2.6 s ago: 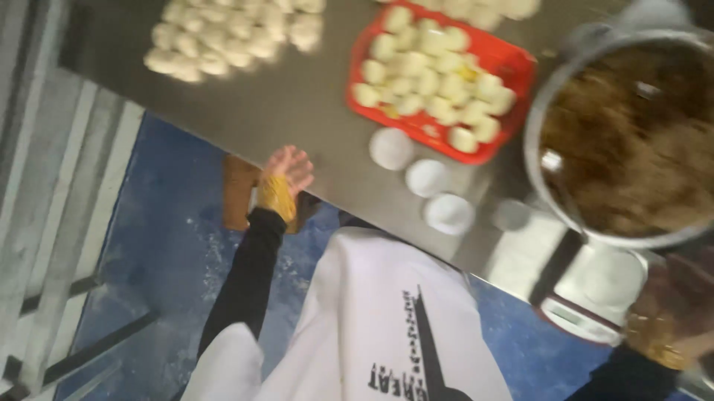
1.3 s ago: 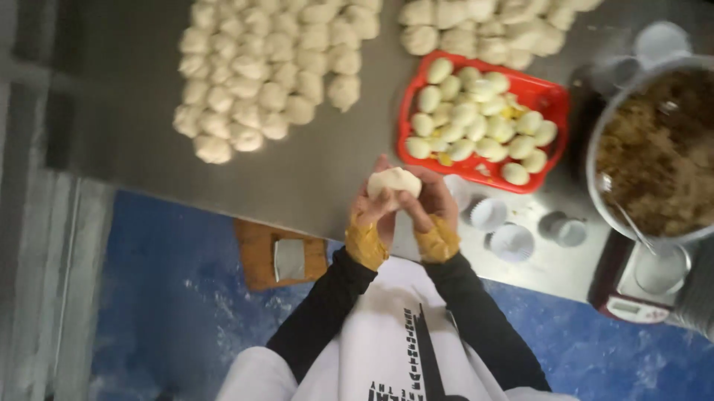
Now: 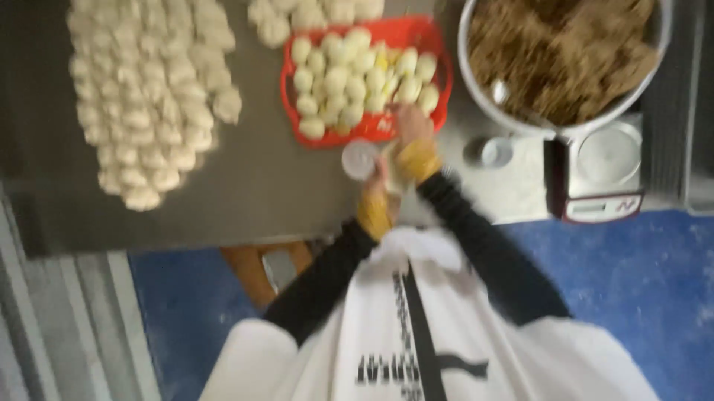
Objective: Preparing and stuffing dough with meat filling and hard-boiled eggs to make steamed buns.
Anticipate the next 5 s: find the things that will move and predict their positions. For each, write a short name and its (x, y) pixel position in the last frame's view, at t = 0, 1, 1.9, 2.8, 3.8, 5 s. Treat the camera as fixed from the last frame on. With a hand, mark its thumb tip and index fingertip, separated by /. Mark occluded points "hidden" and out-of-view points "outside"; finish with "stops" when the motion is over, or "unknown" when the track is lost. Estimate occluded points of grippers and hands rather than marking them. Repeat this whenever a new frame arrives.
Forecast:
dough piece (bun wrapper): (392, 167) (402, 165) (396, 187) (387, 184) (371, 188) (393, 169)
long metal spoon: (527, 113) (527, 113) (527, 113) (514, 109) (561, 120) (520, 124)
left hand: (372, 164)/(395, 150) (376, 153)/(402, 145) (355, 173)/(403, 147) (374, 183)/(383, 171) (361, 188)/(368, 177) (384, 170)/(389, 157)
right hand: (399, 128)/(390, 108) (445, 74)/(431, 67) (403, 186)/(411, 170) (538, 124)/(553, 115) (583, 123)/(575, 104) (539, 128)/(532, 114)

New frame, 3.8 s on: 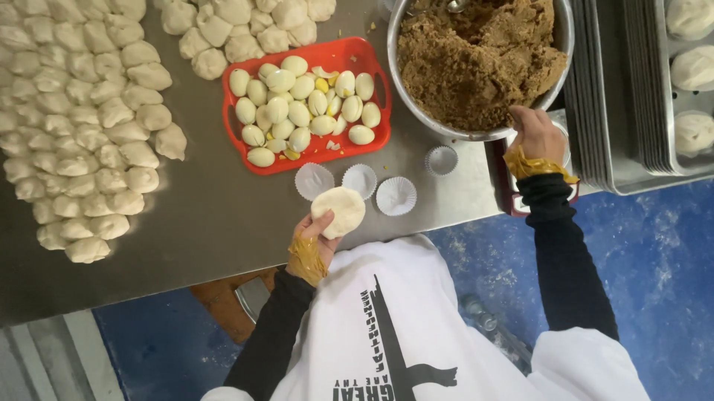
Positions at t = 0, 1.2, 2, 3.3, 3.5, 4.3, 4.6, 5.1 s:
dough piece (bun wrapper): (338, 212) (356, 191) (385, 137) (374, 148) (369, 150) (367, 185) (342, 204) (294, 221)
long metal spoon: (504, 125) (469, 132) (434, 126) (417, 152) (407, 160) (473, 113) (453, 111) (453, 111)
scoop of meat filling: hidden hidden (409, 112) (375, 145) (371, 147) (366, 185) (341, 206) (297, 223)
left hand: (328, 213)/(334, 201) (347, 194)/(351, 180) (359, 125)/(377, 114) (371, 155)/(368, 136) (370, 156)/(366, 138) (356, 193)/(363, 174) (348, 217)/(342, 191) (306, 227)/(302, 208)
right hand: (523, 126)/(514, 110) (486, 134)/(477, 122) (469, 143)/(452, 124) (458, 184)/(435, 160) (445, 197)/(428, 168) (499, 132)/(484, 115) (409, 165)/(402, 154) (313, 214)/(309, 200)

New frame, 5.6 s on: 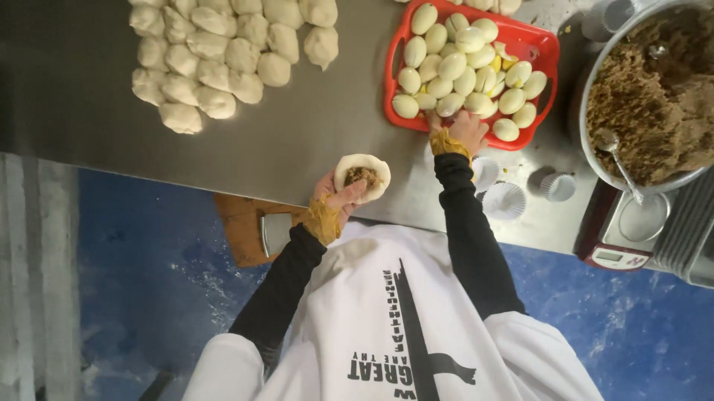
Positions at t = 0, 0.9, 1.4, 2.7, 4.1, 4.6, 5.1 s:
dough piece (bun wrapper): (363, 178) (384, 164) (418, 145) (463, 174) (465, 175) (473, 177) (468, 182)
scoop of meat filling: (361, 178) (384, 163) (419, 147) (464, 181) (460, 185) (471, 185) (467, 187)
hard-boiled egg piece: hidden (473, 118) (477, 116) (476, 170) stops
left hand: (359, 184)/(362, 165) (383, 166)/(387, 151) (411, 134)/(422, 129) (460, 168)/(468, 158) (454, 165)/(471, 153) (468, 170)/(480, 155) (476, 183)/(482, 168)
right hand: (423, 113)/(449, 119) (467, 119)/(479, 113) (474, 118)/(483, 109) (487, 184)/(484, 167) (483, 190)/(484, 181) (485, 185)/(489, 175) (487, 196)/(496, 181)

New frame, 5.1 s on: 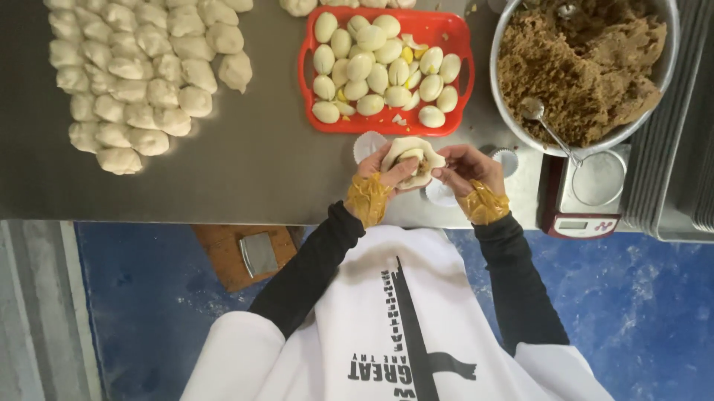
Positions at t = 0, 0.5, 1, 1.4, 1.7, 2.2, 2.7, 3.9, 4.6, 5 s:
dough piece (bun wrapper): (411, 163) (410, 159) (412, 162) (414, 166) (412, 163) (414, 163) (409, 166) (385, 162) (392, 157) (394, 158)
scoop of meat filling: (411, 167) (401, 163) (410, 170) (411, 175) hidden hidden hidden (386, 161) (384, 158) (393, 160)
hard-boiled egg piece: (412, 154) (411, 150) (414, 153) hidden hidden hidden hidden (391, 155) (394, 148) (400, 152)
left hand: (412, 161)/(418, 146) (417, 163)/(415, 142) (413, 159)/(419, 145) (415, 160)/(419, 147) (414, 166)/(420, 150) (415, 164)/(423, 147) (411, 174)/(417, 166) (382, 156)/(383, 132) (400, 156)/(394, 131) (393, 153)/(396, 128)
right hand: (435, 172)/(440, 156) (435, 169)/(439, 157) (433, 168)/(438, 154) (436, 165)/(444, 160) (436, 171)/(437, 160) (435, 169)/(438, 158) (420, 168)/(422, 152) (402, 182)/(406, 172) (413, 171)/(416, 161) (416, 165)/(416, 154)

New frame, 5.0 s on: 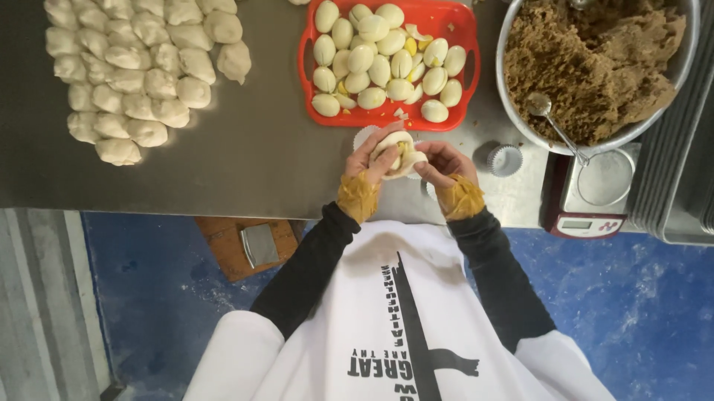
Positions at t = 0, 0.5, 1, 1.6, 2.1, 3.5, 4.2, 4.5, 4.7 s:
scoop of meat filling: (395, 157) (390, 159) (392, 148) (396, 139) (394, 139) (396, 145) hidden hidden hidden
left hand: (395, 150)/(398, 124) (396, 153)/(399, 133) (395, 155)/(400, 115) (393, 144)/(392, 118) (396, 139)/(395, 118) (376, 124)/(406, 115) (393, 145)/(406, 134) (389, 129)/(413, 141) (390, 129)/(409, 121)
right hand: (419, 162)/(419, 150) (413, 166)/(417, 156) (410, 160)/(409, 137) (410, 161)/(418, 151) (413, 156)/(420, 147) (416, 150)/(422, 141) (408, 159)/(415, 145) (403, 167)/(413, 144) (420, 156)/(428, 145)

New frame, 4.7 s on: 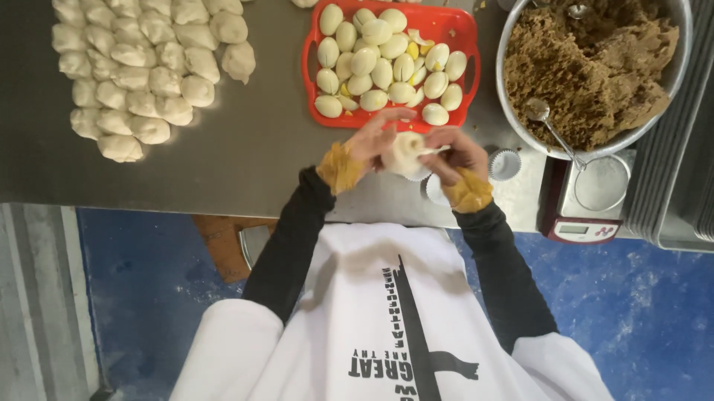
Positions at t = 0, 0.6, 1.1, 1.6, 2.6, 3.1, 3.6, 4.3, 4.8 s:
dough piece (bun wrapper): (405, 153) (397, 155) (393, 156) (391, 174) (393, 169) (369, 157) (378, 166) (431, 176) (548, 217)
white paper liner: (371, 141) (371, 141) (371, 141) (371, 141) (371, 141) (338, 164) (344, 166) (500, 184) (686, 239)
left hand: (391, 130)/(410, 122) (369, 106)/(402, 136) (359, 124)/(410, 138) (395, 135)/(401, 159) (339, 181)/(337, 148) (305, 155)/(332, 143) (327, 137)/(356, 132) (408, 153)/(437, 146) (505, 196)/(509, 181)
right hand: (421, 157)/(429, 146) (414, 158)/(417, 148) (401, 171)/(405, 160) (392, 182)/(404, 164) (401, 176)/(407, 156) (378, 163)/(379, 146) (397, 168)/(389, 152) (440, 183)/(454, 161) (566, 231)/(555, 205)

